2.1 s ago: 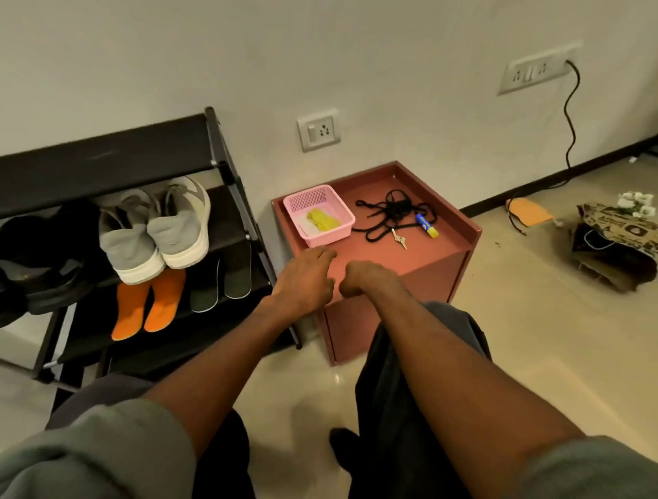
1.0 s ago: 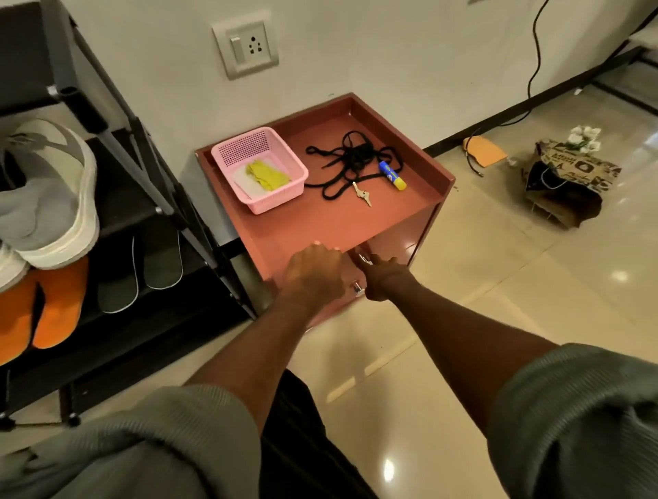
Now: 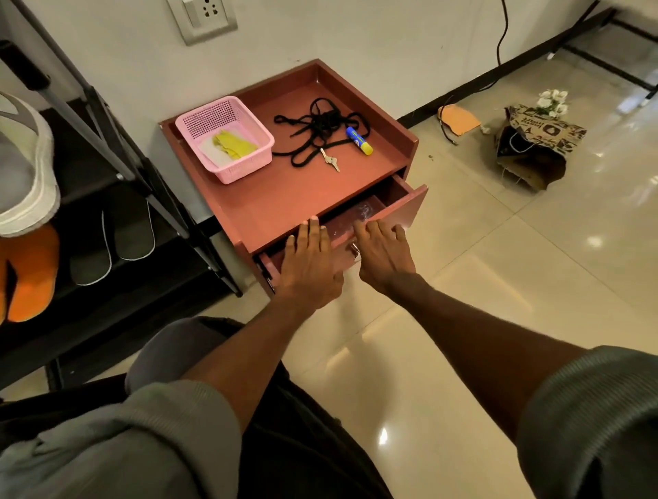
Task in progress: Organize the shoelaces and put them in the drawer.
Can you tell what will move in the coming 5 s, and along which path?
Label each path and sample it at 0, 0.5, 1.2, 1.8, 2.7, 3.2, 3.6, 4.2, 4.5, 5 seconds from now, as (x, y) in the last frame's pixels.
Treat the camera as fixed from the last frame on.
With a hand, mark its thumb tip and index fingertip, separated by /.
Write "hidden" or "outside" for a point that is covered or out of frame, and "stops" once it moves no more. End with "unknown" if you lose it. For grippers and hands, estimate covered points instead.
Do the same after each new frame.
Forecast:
red-brown cabinet drawer: (347, 221) (352, 243) (348, 268) stops
black shoelace: (318, 129) (318, 129) (318, 129) (318, 129) (304, 115) (301, 116) (317, 81) (293, 71) (311, 75) (352, 86)
left hand: (342, 269)/(320, 228) (358, 313)/(347, 267) (320, 243)/(313, 208) (302, 209)/(296, 185) (299, 208)/(294, 183) (299, 209)/(295, 183) (295, 190)/(289, 178) (280, 93)/(286, 94) (272, 109)/(278, 99) (289, 85)/(298, 84)
right hand: (362, 260)/(361, 228) (374, 287)/(364, 252) (362, 217)/(369, 221) (330, 165)/(327, 159) (290, 141)/(289, 142) (301, 89)/(296, 89) (316, 34)/(314, 28) (297, 38)/(288, 29) outside/(310, 12) outside/(346, 32)

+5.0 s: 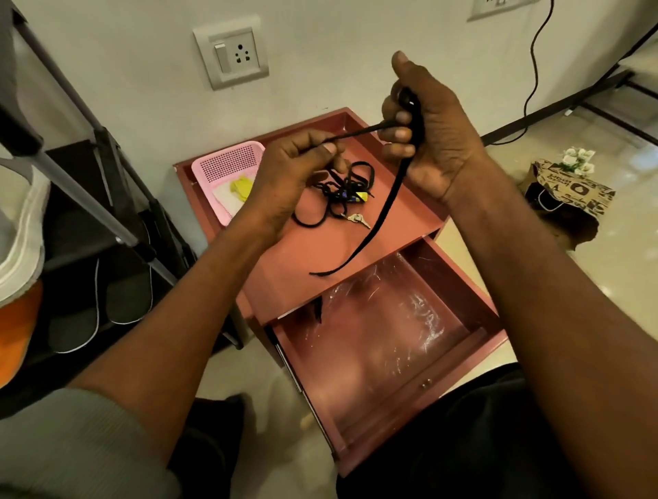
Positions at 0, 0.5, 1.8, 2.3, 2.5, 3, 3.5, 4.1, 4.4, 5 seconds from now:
black shoelace: (401, 154) (328, 187) (292, 193) (279, 148) (269, 139) (310, 175) (320, 155) (330, 178) (326, 212) (351, 196)
blue and yellow glue stick: (358, 196) hidden (335, 201) (362, 179) (372, 180) (360, 187) stops
left hand: (331, 152)/(342, 151) (314, 143)/(328, 131) (282, 153)/(296, 146) (272, 118)/(266, 83) (256, 112)/(246, 74) (314, 147)/(325, 127) (283, 180)/(281, 173) (277, 164)/(273, 149) (309, 165)/(294, 150) (303, 177)/(305, 193)
right hand: (394, 66)/(411, 104) (324, 181)/(329, 161) (341, 206)/(345, 210) (372, 191)/(380, 175) (377, 199)/(389, 185) (327, 173)/(334, 117) (411, 147)/(399, 138) (398, 181)/(399, 166) (318, 199)/(322, 199) (349, 178)/(339, 186)

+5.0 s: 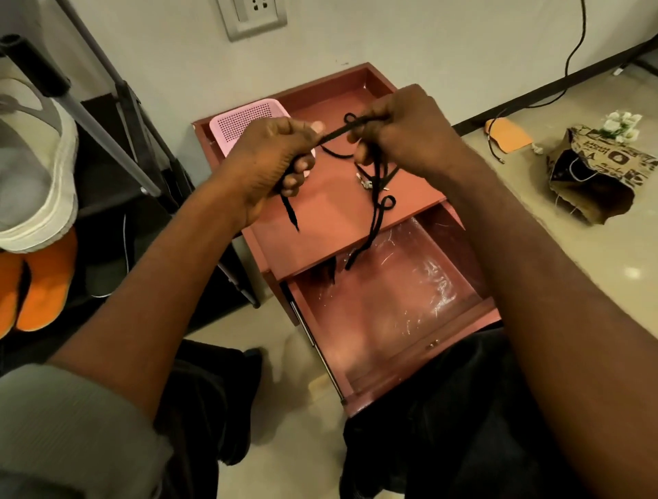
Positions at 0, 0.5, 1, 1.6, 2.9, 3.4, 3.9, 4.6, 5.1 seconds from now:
black shoelace: (368, 149) (357, 156) (343, 190) (273, 133) (247, 113) (287, 115) (278, 140) (277, 139) (256, 134)
left hand: (320, 128)/(321, 146) (314, 119)/(303, 153) (283, 90)/(305, 130) (254, 74)/(287, 83) (218, 69)/(256, 65) (265, 72)/(284, 115) (271, 88)/(292, 162) (270, 82)/(275, 156) (234, 98)/(269, 107)
right hand: (366, 131)/(356, 140) (349, 128)/(346, 151) (284, 136)/(297, 183) (284, 174)/(298, 202) (283, 178)/(294, 201) (324, 119)/(322, 148) (308, 89)/(297, 115) (316, 92)/(311, 110) (267, 159)/(278, 156)

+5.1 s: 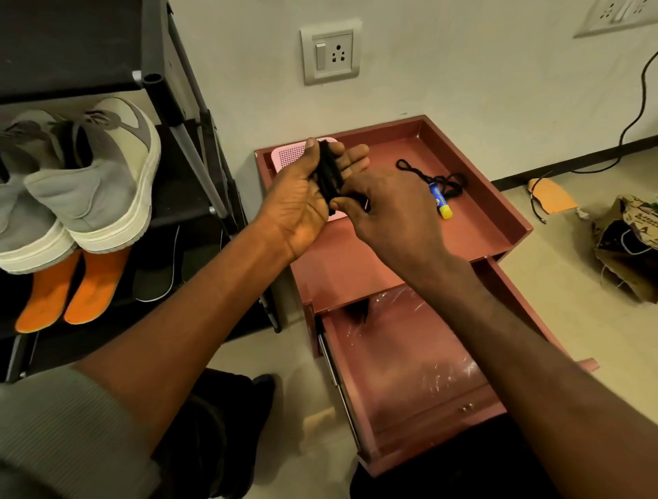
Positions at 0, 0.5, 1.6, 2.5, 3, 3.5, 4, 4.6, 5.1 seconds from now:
black shoelace: (329, 175) (359, 186) (402, 381) (389, 378) (393, 377) (387, 373) (399, 373) stops
black shoelace: (440, 182) (440, 182) (440, 182) (440, 182) (440, 182) (440, 182) (440, 182) (435, 182) (416, 161)
left hand: (315, 141)/(346, 153) (351, 181)/(374, 180) (394, 276)/(378, 285) (402, 282)/(391, 288) (401, 282)/(389, 292) (404, 284)/(394, 290) (402, 271)/(396, 255) (389, 253)/(390, 243) (391, 173)/(384, 133)
right hand: (335, 199)/(345, 198) (363, 205)/(368, 207) (404, 362)/(407, 361) (383, 375)/(395, 373) (393, 365)/(408, 362) (377, 376)/(400, 363) (434, 259)/(436, 258) (422, 206)/(410, 189) (435, 167)/(413, 130)

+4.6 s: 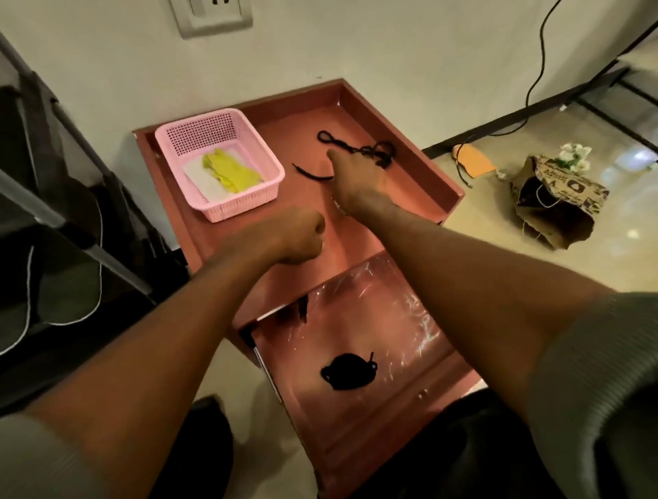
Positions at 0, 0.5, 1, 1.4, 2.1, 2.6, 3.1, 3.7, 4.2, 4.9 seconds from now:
black shoelace: (360, 152) (332, 124) (333, 149) (261, 113) (276, 132) (267, 157) (264, 132) (175, 118) (264, 126) (271, 125)
left hand: (319, 241)/(320, 229) (301, 142)/(285, 90) (303, 107)/(321, 126) (191, 14)/(243, 6) (268, 71)/(279, 112) (252, 120)/(269, 157) (226, 75)/(252, 60) (119, 28)/(125, 15) (253, 97)/(268, 167) (274, 104)/(278, 153)
right hand: (350, 181)/(335, 163) (354, 131)/(322, 87) (348, 151)/(338, 88) (281, 163)/(278, 180) (300, 124)/(289, 146) (283, 156)/(284, 165) (285, 184)/(278, 187) (295, 224)/(286, 239) (326, 92)/(310, 106) (293, 98)/(287, 129)

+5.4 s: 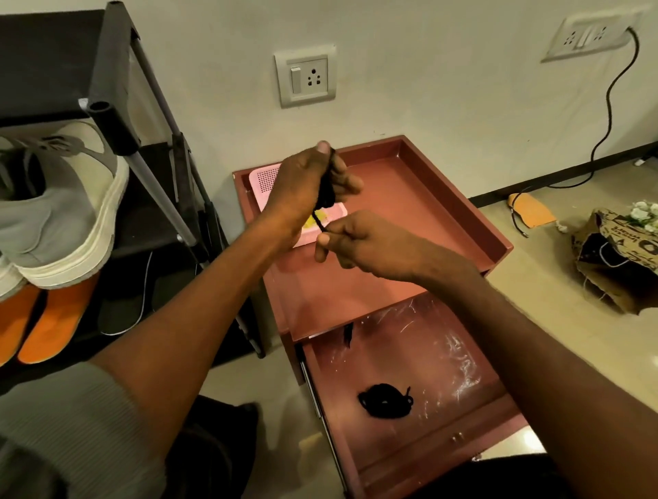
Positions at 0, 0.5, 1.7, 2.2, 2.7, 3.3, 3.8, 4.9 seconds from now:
black shoelace: (386, 401) (386, 401) (386, 401) (407, 396) (396, 403) (396, 420) (376, 416) (376, 416)
black shoelace: (325, 190) (368, 210) (431, 358) (431, 377) (432, 394) (421, 408) stops
blue and yellow glue stick: (391, 246) (391, 246) (391, 246) (391, 246) (391, 246) (391, 246) (391, 246) (464, 280)
left hand: (322, 143)/(341, 171) (358, 168)/(351, 204) (417, 339)/(416, 356) (398, 389)/(399, 384) (379, 403)/(384, 396) (383, 422)/(381, 410) (380, 312)/(381, 288) (407, 314)/(386, 268)
right hand: (327, 234)/(328, 257) (378, 189)/(367, 194) (440, 349)/(439, 360) unknown

